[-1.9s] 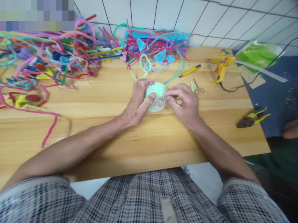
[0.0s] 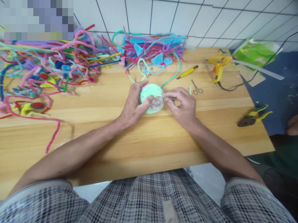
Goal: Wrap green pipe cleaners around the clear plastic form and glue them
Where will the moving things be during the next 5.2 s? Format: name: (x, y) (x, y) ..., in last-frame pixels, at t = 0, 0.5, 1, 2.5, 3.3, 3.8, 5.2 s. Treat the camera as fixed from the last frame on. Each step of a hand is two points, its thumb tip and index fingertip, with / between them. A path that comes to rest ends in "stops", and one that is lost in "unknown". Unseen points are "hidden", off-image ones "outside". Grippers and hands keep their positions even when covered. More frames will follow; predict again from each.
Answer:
right hand: (164, 97)/(160, 97) (164, 98)/(160, 98) (159, 103)/(160, 94) (163, 101)/(158, 96) (159, 105)/(158, 93) (158, 107)/(156, 96) (155, 105)/(156, 93)

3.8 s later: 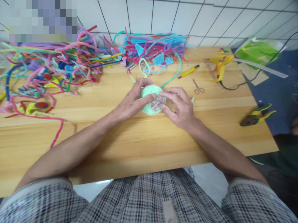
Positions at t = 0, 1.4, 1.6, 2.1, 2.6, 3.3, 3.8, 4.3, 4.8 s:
yellow hot glue gun: (222, 64) (222, 64) (222, 64) (222, 64) (222, 64) (222, 64) (223, 60) (186, 89) (187, 90)
left hand: (155, 96)/(152, 86) (158, 94)/(152, 86) (158, 94)/(152, 86) (157, 96)/(153, 87) (156, 103)/(151, 84) (153, 98)/(148, 83) (154, 98)/(150, 83) stops
right hand: (159, 106)/(157, 95) (156, 104)/(157, 92) (156, 105)/(157, 92) (156, 106)/(156, 93) (156, 105)/(157, 92) (214, 75)/(223, 72) (211, 69)/(218, 71) (176, 104)/(179, 101) (176, 105)/(179, 102)

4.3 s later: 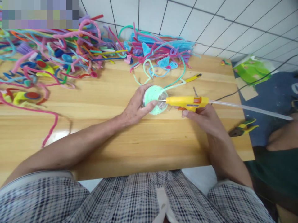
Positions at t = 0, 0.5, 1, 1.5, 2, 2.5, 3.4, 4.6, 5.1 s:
left hand: (156, 104)/(152, 86) (156, 106)/(153, 86) (159, 108)/(154, 87) (159, 111)/(157, 90) (159, 111)/(165, 97) (158, 111)/(164, 95) (158, 112)/(165, 95) (158, 112)/(163, 94) (158, 113)/(162, 95)
right hand: (177, 113)/(180, 109) (177, 113)/(179, 110) (177, 115)/(180, 110) (178, 113)/(179, 108) (179, 113)/(177, 112) (177, 114)/(176, 113) (176, 114)/(177, 114) (176, 114)/(179, 116) unknown

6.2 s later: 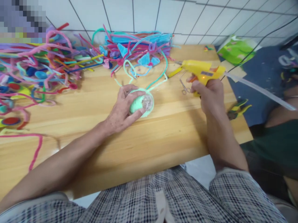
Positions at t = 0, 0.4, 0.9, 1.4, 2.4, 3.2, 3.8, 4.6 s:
small metal scissors: (185, 88) (185, 88) (185, 88) (182, 88) (149, 110) (149, 110) (153, 106) (154, 107)
right hand: (190, 80)/(190, 80) (200, 79)/(201, 76) (188, 88)/(189, 87) (184, 87)/(186, 90) (156, 108)/(149, 110) (156, 108)/(150, 111) (153, 105)/(151, 106) (155, 106)/(152, 107)

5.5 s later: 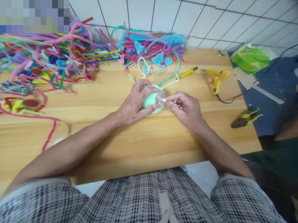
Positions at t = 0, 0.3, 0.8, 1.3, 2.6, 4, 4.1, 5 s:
small metal scissors: (169, 102) (169, 101) (167, 100) (165, 97) (162, 87) hidden hidden hidden
left hand: (157, 107)/(160, 92) (157, 107)/(160, 92) (157, 108)/(159, 91) (156, 107)/(159, 91) (153, 106)/(156, 89) (153, 104)/(154, 87) stops
right hand: (167, 103)/(164, 104) (166, 102)/(163, 102) (163, 100)/(162, 101) (163, 100)/(161, 100) (158, 86)/(157, 91) (157, 94)/(149, 90) (168, 82)/(162, 79) (169, 91)/(167, 93)

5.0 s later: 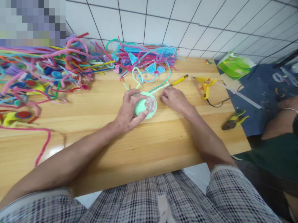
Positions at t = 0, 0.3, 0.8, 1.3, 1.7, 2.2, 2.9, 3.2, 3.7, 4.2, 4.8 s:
right hand: (163, 97)/(161, 99) (164, 103)/(164, 105) (153, 106)/(153, 109) (153, 107)/(152, 109) (153, 107)/(152, 109) (153, 107)/(152, 109) (173, 90)/(174, 90) (171, 94)/(174, 91) (162, 104)/(164, 103) (150, 132)/(144, 114) (151, 132)/(143, 114)

